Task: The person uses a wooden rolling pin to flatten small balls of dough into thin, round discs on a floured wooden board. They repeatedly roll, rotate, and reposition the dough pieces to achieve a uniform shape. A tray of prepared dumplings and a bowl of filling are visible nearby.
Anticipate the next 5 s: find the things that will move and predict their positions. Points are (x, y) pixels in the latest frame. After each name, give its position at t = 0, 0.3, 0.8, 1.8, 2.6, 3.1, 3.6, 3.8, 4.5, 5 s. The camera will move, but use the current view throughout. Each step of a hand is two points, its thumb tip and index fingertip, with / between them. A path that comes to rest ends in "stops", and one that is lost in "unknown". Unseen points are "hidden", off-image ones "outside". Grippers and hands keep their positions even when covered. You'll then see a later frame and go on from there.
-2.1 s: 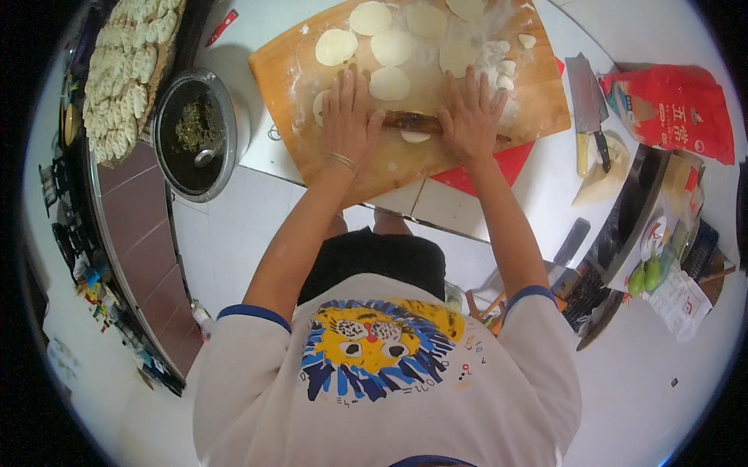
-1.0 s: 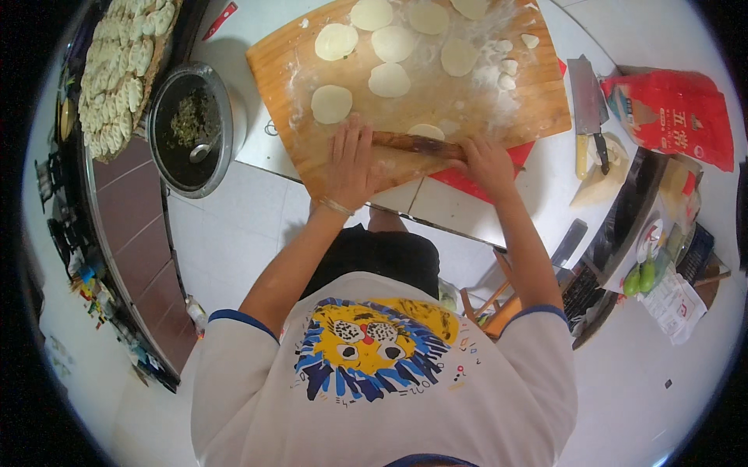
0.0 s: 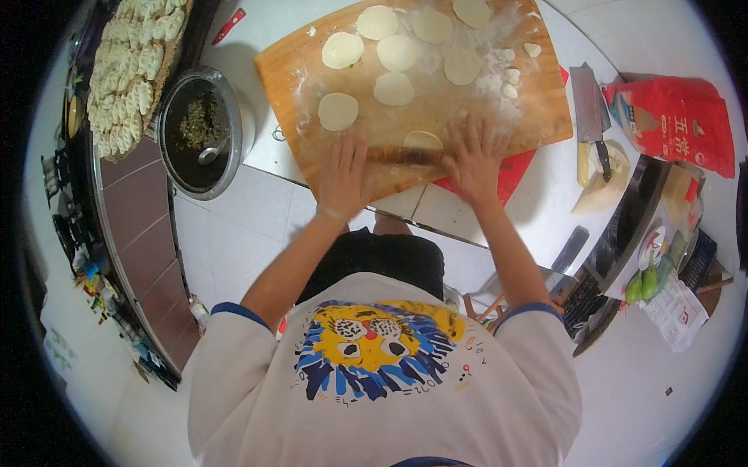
wooden rolling pin: (409, 156) (417, 131) (478, 107) (395, 180) (436, 119) (448, 124) (397, 133) (392, 171) (481, 138) (521, 148)
piece of white dough: (422, 144) (422, 144) (443, 147) (397, 163) (404, 165) (401, 158) (394, 153) (394, 153) (395, 151) (544, 104)
piece of white dough: (510, 91) (510, 91) (510, 91) (510, 91) (510, 91) (510, 91) (510, 91) (510, 91) (510, 91) (461, 118)
left hand: (373, 166)/(361, 130) (386, 149)/(379, 113) (441, 150)/(438, 123) (359, 184)/(347, 157) (402, 163)/(403, 141) (393, 160)/(388, 152) (364, 131)/(353, 97) (363, 171)/(355, 135) (389, 144)/(390, 131) (521, 102)/(523, 85)
right hand: (440, 154)/(451, 121) (458, 160)/(466, 145) (490, 164)/(480, 168) (430, 194)/(441, 173) (451, 170)/(465, 162) (462, 178)/(476, 171) (419, 136)/(435, 108) (417, 175)/(430, 140) (476, 192)/(483, 191) (504, 201)/(509, 198)

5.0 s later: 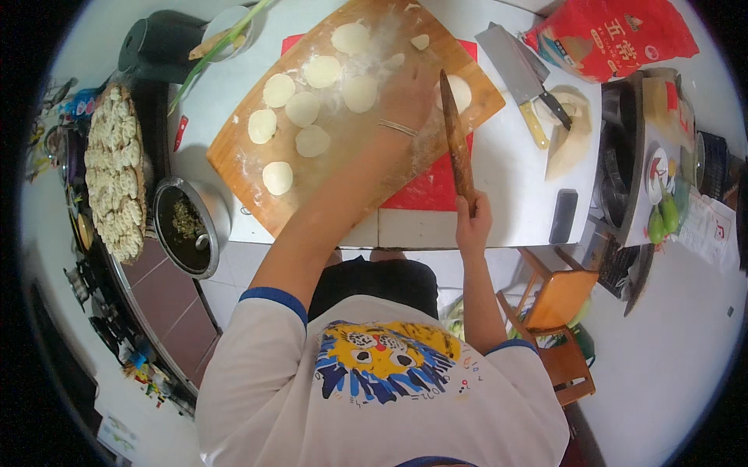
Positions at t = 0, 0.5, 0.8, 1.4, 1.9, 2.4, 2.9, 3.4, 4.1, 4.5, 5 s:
wooden rolling pin: (457, 140) (416, 130) (382, 141) (348, 176) (354, 200) (363, 145) (348, 179) (352, 191) (390, 131) (388, 147) (358, 173)
piece of white dough: (382, 139) (353, 182) (353, 182) (353, 181) (353, 181) (349, 179) (342, 187) (342, 187) (362, 178) (348, 197) (338, 196)
left hand: (433, 97)/(429, 80) (365, 189)/(361, 174) (383, 173)/(366, 142) (325, 189)/(301, 162) (333, 209)/(311, 181) (357, 187)/(342, 172) (329, 195)/(301, 172) (343, 208)/(311, 183) (363, 170)/(359, 156) (345, 194)/(341, 186) (329, 176)/(312, 147)
right hand: (458, 198)/(464, 193) (427, 187)/(435, 180) (411, 189)/(422, 177) (373, 173)/(373, 145) (383, 191)/(377, 160) (401, 184)/(410, 169) (375, 172)/(371, 145) (374, 166)/(369, 134) (416, 179)/(426, 170) (415, 190)/(427, 177) (382, 179)/(394, 146)

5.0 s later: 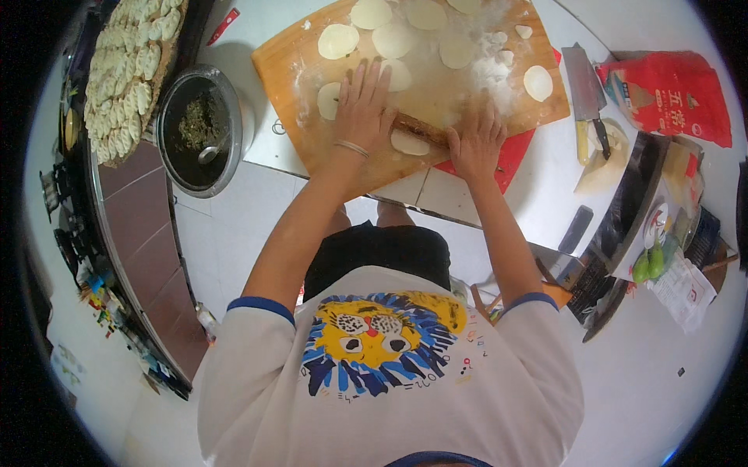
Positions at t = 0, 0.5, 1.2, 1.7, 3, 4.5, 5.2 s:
wooden rolling pin: (421, 128) (423, 128) (502, 124) (502, 127) (404, 156) (431, 123) (402, 154)
piece of white dough: (410, 140) (410, 140) (480, 123) (506, 87) stops
piece of white dough: (505, 57) (505, 57) (505, 57) (505, 57) (505, 57) (422, 145) (410, 142)
left hand: (390, 121)/(383, 85) (385, 142)/(380, 113) (476, 125)/(471, 116) (477, 76)/(475, 66) (373, 153)/(358, 117) (412, 144)/(411, 136) (369, 151)/(350, 117)
right hand: (439, 143)/(464, 115) (450, 169)/(463, 153) (498, 177)/(507, 172) (495, 180)/(502, 175) (432, 168)/(441, 143) (455, 164)/(468, 151) (427, 154)/(434, 115)

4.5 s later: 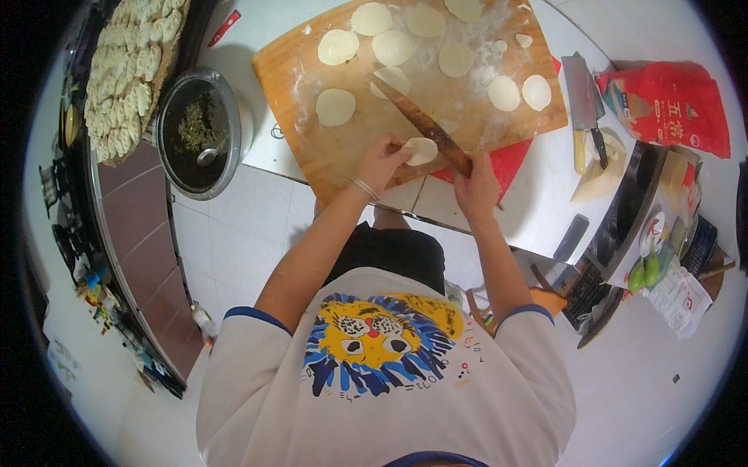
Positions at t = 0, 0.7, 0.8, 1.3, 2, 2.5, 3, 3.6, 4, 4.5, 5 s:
wooden rolling pin: (429, 128) (399, 159) (399, 134) (403, 140) (395, 137) (459, 105) (476, 122) (411, 119) (399, 127) (452, 119) (496, 128)
piece of white dough: (420, 151) (407, 147) (407, 147) (407, 147) (407, 147) (412, 143) (412, 154) (402, 139) (402, 139) (406, 138) (465, 91)
left hand: (409, 149)/(408, 141) (367, 155)/(348, 121) (368, 137)/(348, 102) (375, 142)/(356, 105) (358, 152)/(333, 122) (412, 136)/(406, 119) (405, 151)/(405, 140) (377, 119)/(366, 80) (369, 131)/(355, 96) (402, 132)/(397, 114) (462, 87)/(457, 74)
right hand: (452, 170)/(465, 157) (424, 160)/(432, 121) (424, 134)/(436, 97) (430, 134)/(439, 98) (409, 124)/(414, 88) (473, 156)/(487, 145) (475, 176)/(485, 171) (439, 125)/(454, 95) (434, 145)/(443, 127) (475, 164)/(468, 167) (500, 176)/(490, 177)

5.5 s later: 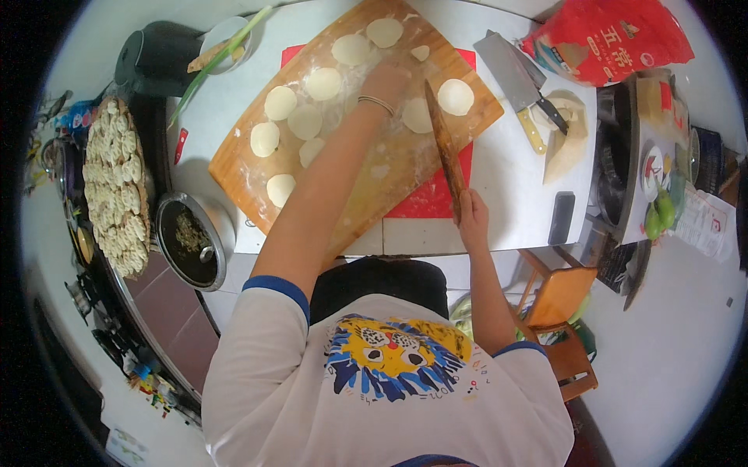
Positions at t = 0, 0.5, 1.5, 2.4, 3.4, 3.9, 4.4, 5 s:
wooden rolling pin: (445, 147) (396, 149) (381, 157) (345, 190) (344, 191) (347, 200) (349, 215) (350, 157)
piece of white dough: (370, 141) (350, 204) hidden (330, 211) (330, 211) (330, 211) (330, 211) (344, 198)
left hand: (403, 84)/(405, 67) (359, 209)/(350, 194) (371, 177)/(344, 152) (327, 218)/(301, 198) (329, 201)/(297, 180) (335, 218)/(305, 196) (341, 236)/(315, 212) (366, 223)/(363, 194)
right hand: (464, 191)/(453, 197) (424, 188)/(419, 191) (413, 197)/(418, 192) (378, 197)/(386, 180) (361, 175)/(351, 142) (363, 178)/(350, 146) (373, 207)/(360, 175) (390, 182)/(398, 171)

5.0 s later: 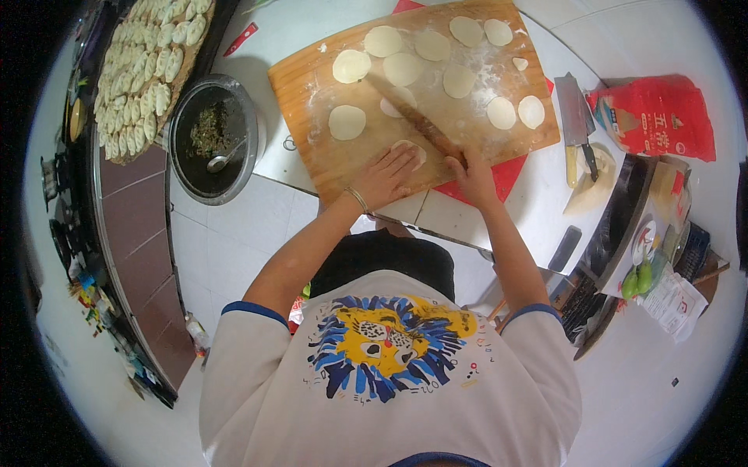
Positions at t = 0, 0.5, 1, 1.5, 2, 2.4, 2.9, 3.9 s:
wooden rolling pin: (418, 121) (472, 126) (467, 140) (403, 164) (415, 139) (405, 150) (424, 150) (524, 149)
piece of white dough: (408, 155) (410, 161) (400, 152) (400, 153) (400, 153) (400, 153) (428, 154) (498, 81)
left hand: (407, 189)/(418, 160) (398, 158)/(401, 149) (413, 187)/(415, 159) (373, 173)/(365, 138) (391, 128)/(381, 89) (378, 154)/(369, 121) (419, 152)/(423, 138) (499, 70)/(492, 63)
right hand: (449, 159)/(457, 152) (479, 172)/(484, 167) (474, 185)/(481, 177) (430, 183)/(436, 162) (440, 140)/(454, 110) (434, 167)/(442, 153) (448, 185)/(439, 193) (504, 191)/(514, 195)

